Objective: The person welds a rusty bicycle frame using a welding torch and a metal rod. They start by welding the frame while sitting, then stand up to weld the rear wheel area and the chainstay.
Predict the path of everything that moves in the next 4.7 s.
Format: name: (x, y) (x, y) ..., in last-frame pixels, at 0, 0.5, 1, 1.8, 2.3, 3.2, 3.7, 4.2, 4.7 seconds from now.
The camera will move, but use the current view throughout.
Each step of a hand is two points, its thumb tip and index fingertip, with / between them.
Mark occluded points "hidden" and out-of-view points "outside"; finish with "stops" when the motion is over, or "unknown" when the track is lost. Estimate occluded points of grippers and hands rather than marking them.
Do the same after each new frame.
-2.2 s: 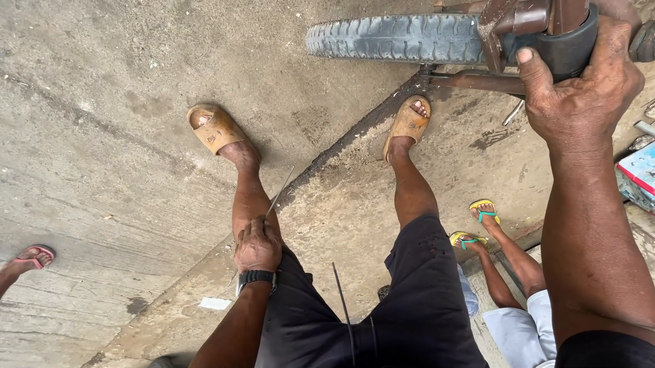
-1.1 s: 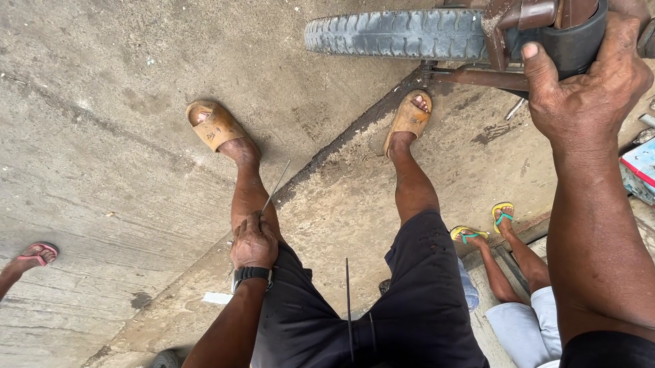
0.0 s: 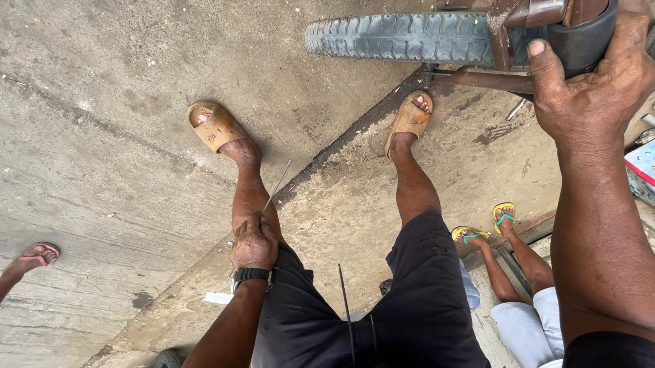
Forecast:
brown electrode holder with black grip: (580, 18) (584, 16) (586, 15) (585, 28) (585, 24) (572, 90) (586, 34) (590, 27) (593, 26)
right hand: (536, 41)/(588, 23) (541, 39)/(597, 1) (543, 39)/(592, 14) (539, 45)/outside (538, 44)/outside (582, 57)/(540, 65) (537, 52)/(608, 8) (539, 48)/outside (543, 47)/outside

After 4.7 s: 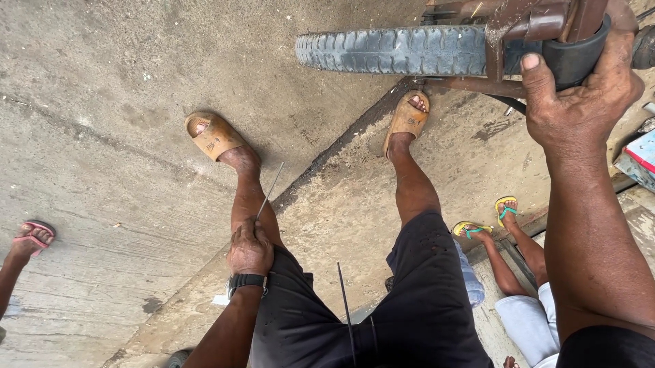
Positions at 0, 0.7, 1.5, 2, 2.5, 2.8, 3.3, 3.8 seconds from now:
brown electrode holder with black grip: (577, 33) (579, 29) (579, 28) (614, 45) (606, 39) (605, 35) (606, 30) (608, 25)
right hand: (528, 54)/outside (528, 50)/(599, 1) (529, 49)/outside (568, 65)/(596, 40) (564, 62)/(581, 42) (561, 58)/(575, 30) (560, 55)/(574, 29) (562, 48)/(576, 27)

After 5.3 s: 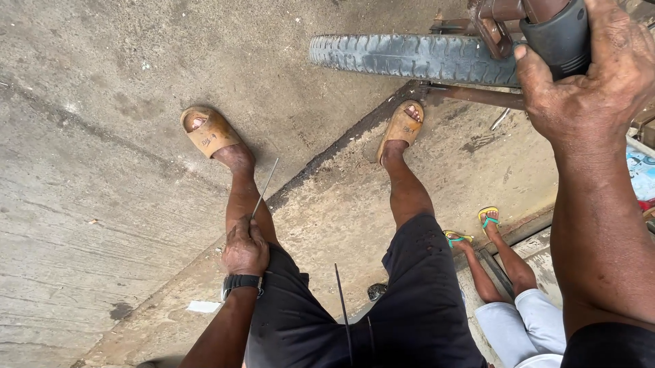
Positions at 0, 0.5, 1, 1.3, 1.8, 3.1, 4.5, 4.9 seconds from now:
brown electrode holder with black grip: (550, 15) (557, 6) (563, 5) (564, 6) (565, 7) (556, 14) (575, 19) (573, 17)
right hand: (525, 46)/outside (532, 23)/outside (535, 15)/outside (534, 14)/outside (532, 10)/outside (532, 40)/outside (548, 35)/outside (545, 32)/outside

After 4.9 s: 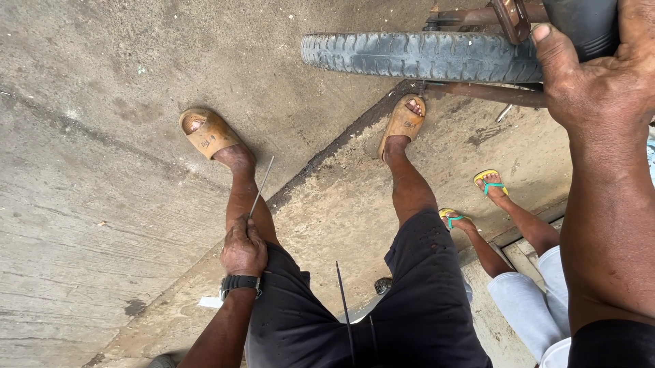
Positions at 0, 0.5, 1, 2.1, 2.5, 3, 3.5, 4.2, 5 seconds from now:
brown electrode holder with black grip: (575, 8) (579, 7) (579, 7) (568, 5) (575, 6) (578, 6) (554, 2) outside (557, 124)
thin grey welding rod: (259, 193) (259, 193) (259, 192) (258, 192) (258, 192) (258, 191) (259, 192) (249, 163) (342, 79)
left hand: (250, 222)/(250, 215) (250, 222)/(248, 215) (250, 221)/(248, 214) (250, 222)/(248, 215) (249, 221)/(248, 215) (249, 221)/(248, 215) (250, 221)/(250, 214) (240, 197)/(237, 192) (311, 103)/(314, 103)

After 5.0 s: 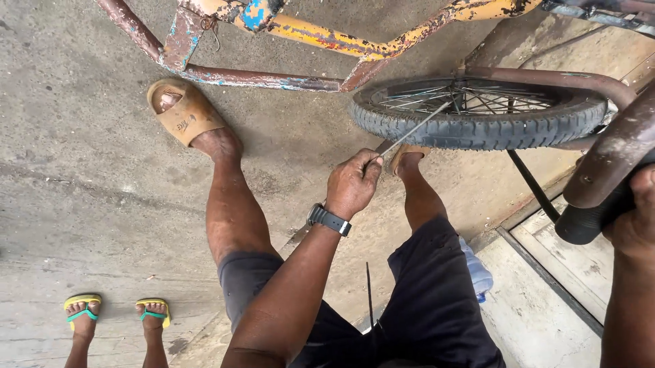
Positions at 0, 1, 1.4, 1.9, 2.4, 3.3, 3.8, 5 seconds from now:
brown electrode holder with black grip: (604, 174) (437, 233) (445, 230) (449, 233) (438, 212) (393, 233) (465, 208) (352, 224)
thin grey welding rod: (402, 138) (436, 190) (451, 195) (458, 215) (383, 209) (366, 230) (354, 221) (429, 187)
left hand: (377, 161)/(377, 159) (459, 266)/(442, 239) (472, 272)/(466, 248) (475, 251)/(457, 238) (378, 212)/(387, 208) (367, 277)/(364, 245) (366, 222)/(363, 223) (389, 229)/(369, 208)
right hand: (644, 170)/(636, 140) (437, 272)/(426, 258) (421, 279)/(395, 289) (423, 271)/(402, 281) (429, 265)/(411, 262) (397, 275)/(388, 260) (447, 260)/(431, 248) (412, 261)/(404, 244)

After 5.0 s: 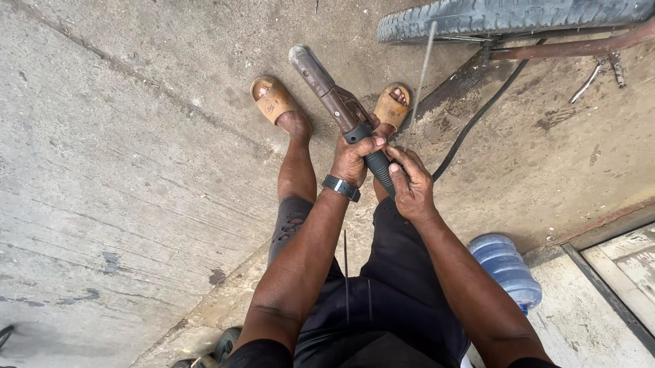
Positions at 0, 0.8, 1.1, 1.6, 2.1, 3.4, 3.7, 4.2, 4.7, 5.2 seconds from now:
brown electrode holder with black grip: (348, 121) (357, 119) (350, 123) (358, 122) (326, 138) (431, 56) (427, 51) (425, 64) (443, 53) (394, 84)
thin grey welding rod: (423, 79) (417, 17) (425, 36) (385, 31) (311, 43) hidden hidden hidden hidden (357, 6)
left hand: (387, 139)/(372, 119) (393, 140)/(386, 93) (387, 144)/(378, 104) (389, 141)/(390, 115) (363, 152)/(344, 125) (302, 194)/(288, 188) (303, 193)/(289, 189) stops
right hand: (398, 161)/(393, 143) (371, 28)/(384, 12) (359, 48)/(363, 40) (344, 44)/(349, 37) (346, 178)/(362, 130) (419, 98)/(439, 68) (417, 95)/(436, 68) (416, 103)/(438, 71) (426, 95)/(436, 70) (397, 107)/(426, 75)

